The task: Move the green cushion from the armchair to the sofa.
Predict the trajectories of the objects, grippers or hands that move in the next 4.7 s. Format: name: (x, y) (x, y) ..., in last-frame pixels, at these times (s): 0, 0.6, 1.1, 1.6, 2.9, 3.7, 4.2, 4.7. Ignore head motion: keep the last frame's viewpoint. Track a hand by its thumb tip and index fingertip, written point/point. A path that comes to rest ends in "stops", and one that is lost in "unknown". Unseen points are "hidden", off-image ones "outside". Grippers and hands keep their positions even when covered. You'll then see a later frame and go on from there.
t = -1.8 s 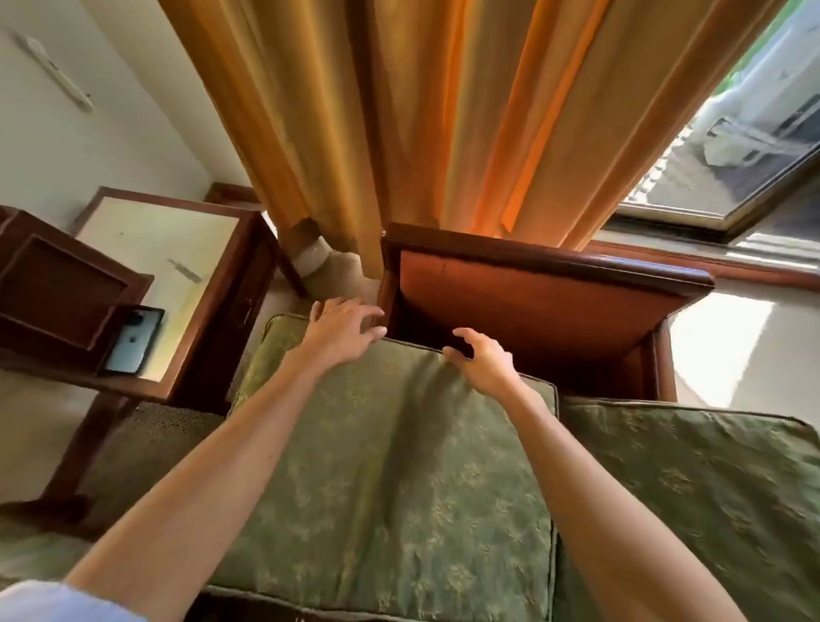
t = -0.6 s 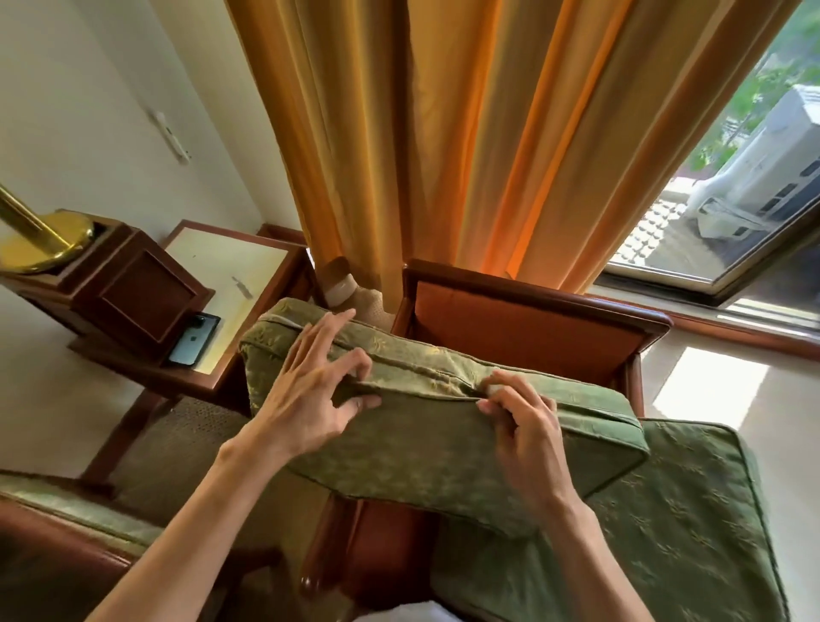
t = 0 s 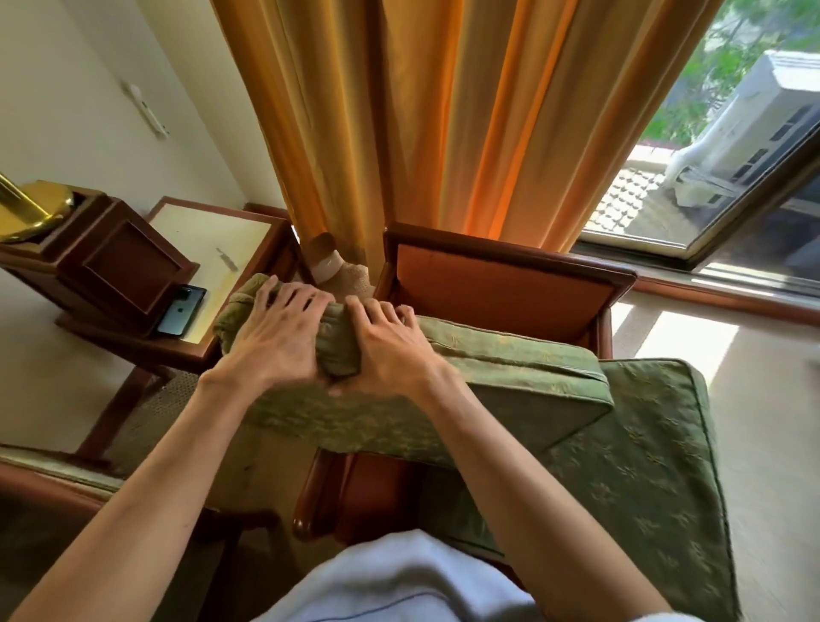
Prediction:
green patterned cushion: (410, 378) (409, 402) (404, 443) (269, 582) outside outside outside outside
left hand: (345, 380)/(333, 295) (329, 409)/(310, 327) (324, 454)/(294, 383) outside/(109, 567) outside outside outside outside
right hand: (324, 396)/(350, 300) (472, 448)/(492, 376) (469, 475)/(492, 417) (362, 581)/(368, 489) outside outside outside outside

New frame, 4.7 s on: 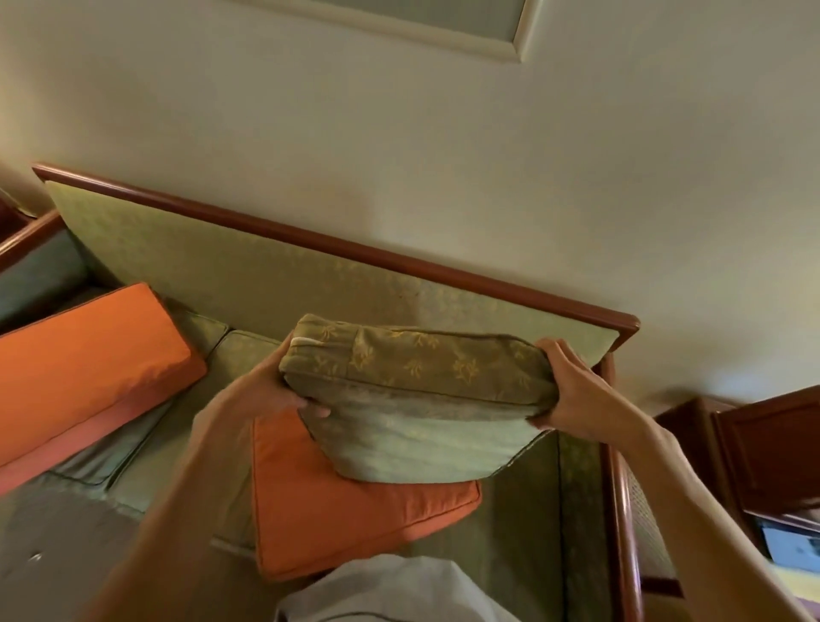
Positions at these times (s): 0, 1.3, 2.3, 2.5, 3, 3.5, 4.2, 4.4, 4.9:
green patterned cushion: (420, 400) (461, 449) (446, 442) (442, 434) (344, 385) (269, 276) (299, 286) (298, 286) (289, 281)
left hand: (325, 419)/(331, 332) (341, 444)/(335, 382) (398, 453)/(404, 376) (391, 440)/(388, 379) (298, 384)/(302, 330) (235, 280)/(243, 237) (273, 282)/(277, 245) (273, 283)/(277, 245) (258, 284)/(271, 239)
right hand: (525, 423)/(530, 355) (388, 456)/(398, 375) (480, 465)/(492, 406) (472, 445)/(476, 394) (372, 397)/(380, 349) (297, 294)/(311, 259) (311, 283)/(330, 261) (311, 284)/(329, 260) (317, 288)/(345, 251)

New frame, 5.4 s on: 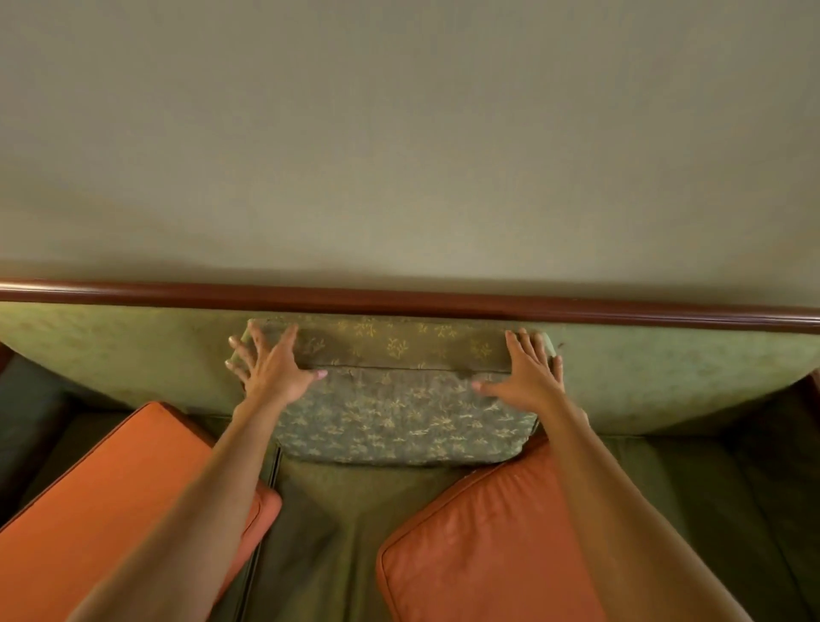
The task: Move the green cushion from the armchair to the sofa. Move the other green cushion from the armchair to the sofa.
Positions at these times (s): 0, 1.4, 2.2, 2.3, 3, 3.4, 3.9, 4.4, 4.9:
green patterned cushion: (400, 391) (434, 433) stops

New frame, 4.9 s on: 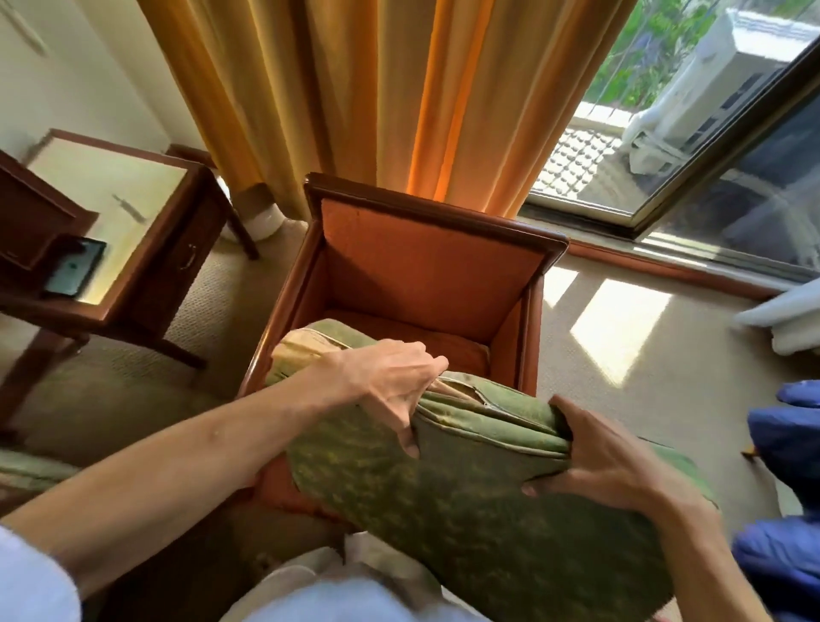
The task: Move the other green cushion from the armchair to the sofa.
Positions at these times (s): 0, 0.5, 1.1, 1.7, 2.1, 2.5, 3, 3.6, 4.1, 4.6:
green patterned cushion: (480, 475) (84, 576) outside outside outside outside outside outside outside hidden
left hand: (416, 456)/(424, 380) outside unknown
right hand: (525, 495)/(539, 432) outside/(137, 482) outside outside outside outside unknown

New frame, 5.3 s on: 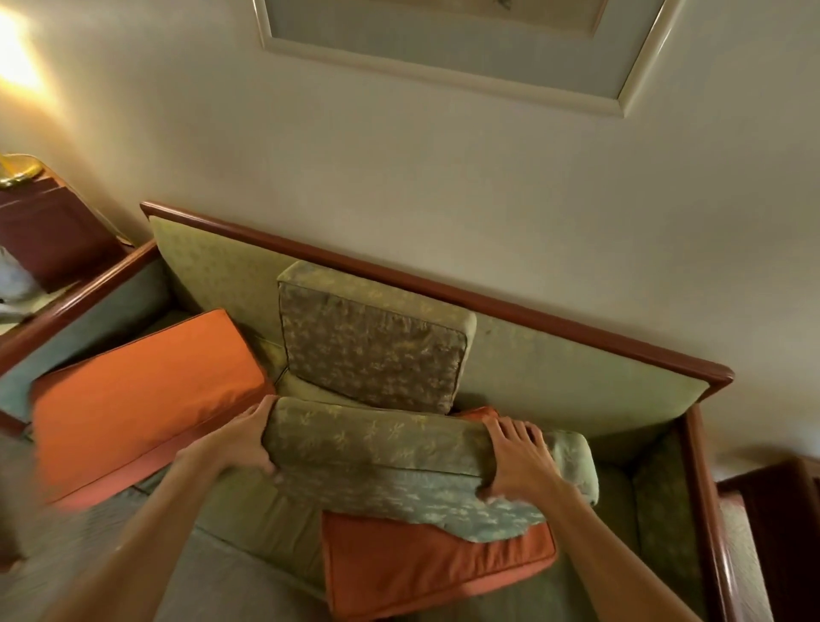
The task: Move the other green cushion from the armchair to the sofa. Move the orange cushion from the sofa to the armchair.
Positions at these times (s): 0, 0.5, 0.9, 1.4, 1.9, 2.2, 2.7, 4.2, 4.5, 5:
green patterned cushion: (429, 468) (430, 461) (424, 431) (409, 354) (410, 356) (412, 363) (430, 390) stops
orange cushion: (429, 551) (429, 551) (429, 551) (429, 551) (429, 551) (429, 551) (429, 551) (429, 551) (428, 531) (443, 529)
left hand: (282, 478)/(276, 394) (395, 477)/(393, 400) (392, 432)/(391, 371) (381, 345)/(386, 299) (381, 342)/(385, 301) (384, 348)/(379, 300) (431, 492)/(383, 478) (402, 487)/(388, 465) (400, 482)/(395, 471) (409, 477)/(406, 478)
right hand: (475, 497)/(486, 413) (470, 487)/(482, 427) (462, 441)/(470, 399) (423, 345)/(445, 309) (428, 340)/(443, 306) (427, 347)/(438, 304) (460, 470)/(503, 459) (446, 476)/(448, 458) (436, 480)/(448, 468) (464, 482)/(462, 481)

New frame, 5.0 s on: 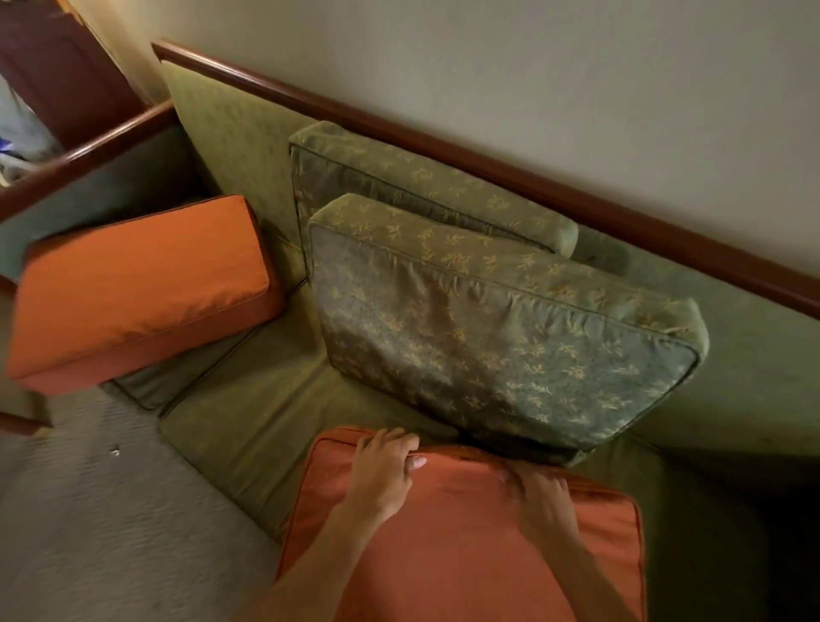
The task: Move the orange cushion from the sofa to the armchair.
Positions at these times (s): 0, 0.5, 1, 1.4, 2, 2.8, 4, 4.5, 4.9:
orange cushion: (461, 539) (558, 505) (533, 519) (577, 600) hidden hidden hidden hidden hidden
left hand: (424, 451)/(420, 450) (498, 490)/(487, 477) (477, 545)/(512, 434) outside/(552, 565) unknown
right hand: (507, 475)/(505, 472) (654, 574)/(653, 559) outside/(653, 525) outside unknown

